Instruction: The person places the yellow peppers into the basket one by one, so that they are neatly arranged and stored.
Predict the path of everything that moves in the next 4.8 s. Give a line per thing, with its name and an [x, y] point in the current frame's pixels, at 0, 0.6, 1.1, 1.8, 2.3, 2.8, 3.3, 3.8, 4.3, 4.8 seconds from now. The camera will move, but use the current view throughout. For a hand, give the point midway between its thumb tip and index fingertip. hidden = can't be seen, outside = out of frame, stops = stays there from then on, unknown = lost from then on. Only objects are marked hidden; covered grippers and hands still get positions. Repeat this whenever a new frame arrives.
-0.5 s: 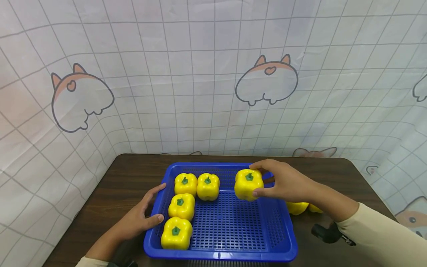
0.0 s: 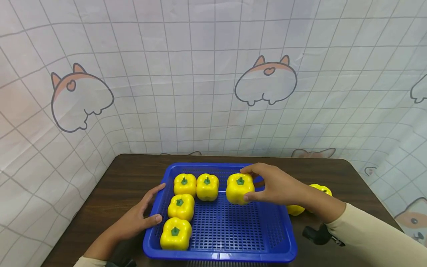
yellow bell pepper: [240, 188] [230, 193] [224, 194] [212, 198] [208, 202] [207, 204] [206, 206] [207, 207] stops
right hand: [241, 183] [231, 187] [225, 186] [213, 190] [208, 195] [207, 197] [206, 200] [207, 202] [209, 198] [222, 188]

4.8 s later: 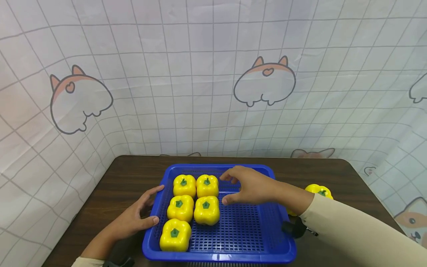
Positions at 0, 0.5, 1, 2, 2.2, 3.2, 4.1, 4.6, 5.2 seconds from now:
yellow bell pepper: [320, 193] [320, 193] [320, 193] [320, 193] [320, 193] [317, 199] [323, 185] [314, 181] [296, 186]
right hand: [221, 188] [245, 184] [266, 181] [303, 182] [310, 185] [316, 192] [323, 179] [316, 176] [301, 181]

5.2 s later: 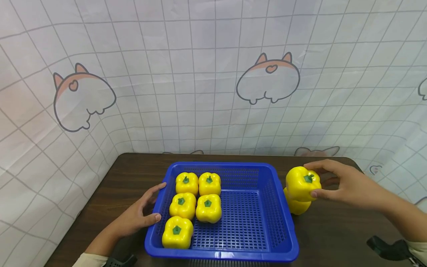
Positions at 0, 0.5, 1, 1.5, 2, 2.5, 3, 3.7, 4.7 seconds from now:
yellow bell pepper: [303, 184] [291, 190] [280, 193] [266, 200] [253, 210] [240, 218] [229, 225] [216, 231] [207, 233]
right hand: [304, 179] [292, 184] [281, 188] [268, 196] [254, 206] [242, 213] [229, 219] [216, 225] [207, 226]

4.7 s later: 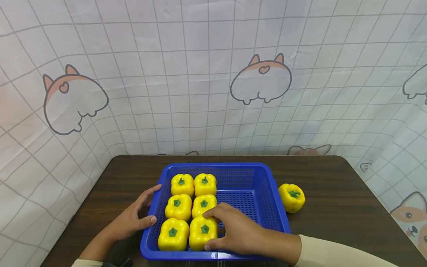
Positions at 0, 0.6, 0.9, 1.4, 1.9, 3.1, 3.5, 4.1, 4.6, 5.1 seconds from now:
yellow bell pepper: [292, 198] [292, 198] [292, 198] [292, 198] [292, 198] [292, 198] [291, 198] [292, 198] [293, 193] [295, 184]
right hand: [204, 226] [204, 228] [204, 228] [215, 222] [242, 200] [287, 186] [288, 191] [287, 192] [289, 188] [292, 179]

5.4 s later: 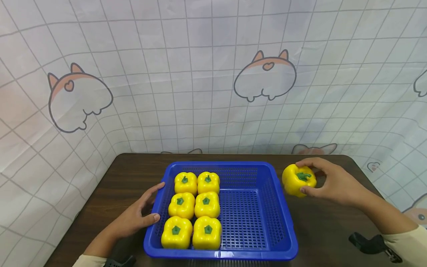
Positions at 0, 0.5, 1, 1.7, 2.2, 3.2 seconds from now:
yellow bell pepper: [299, 180] [285, 187] [267, 199] [249, 215] [242, 220] [236, 226]
right hand: [295, 177] [281, 184] [263, 196] [244, 211] [238, 216] [231, 222]

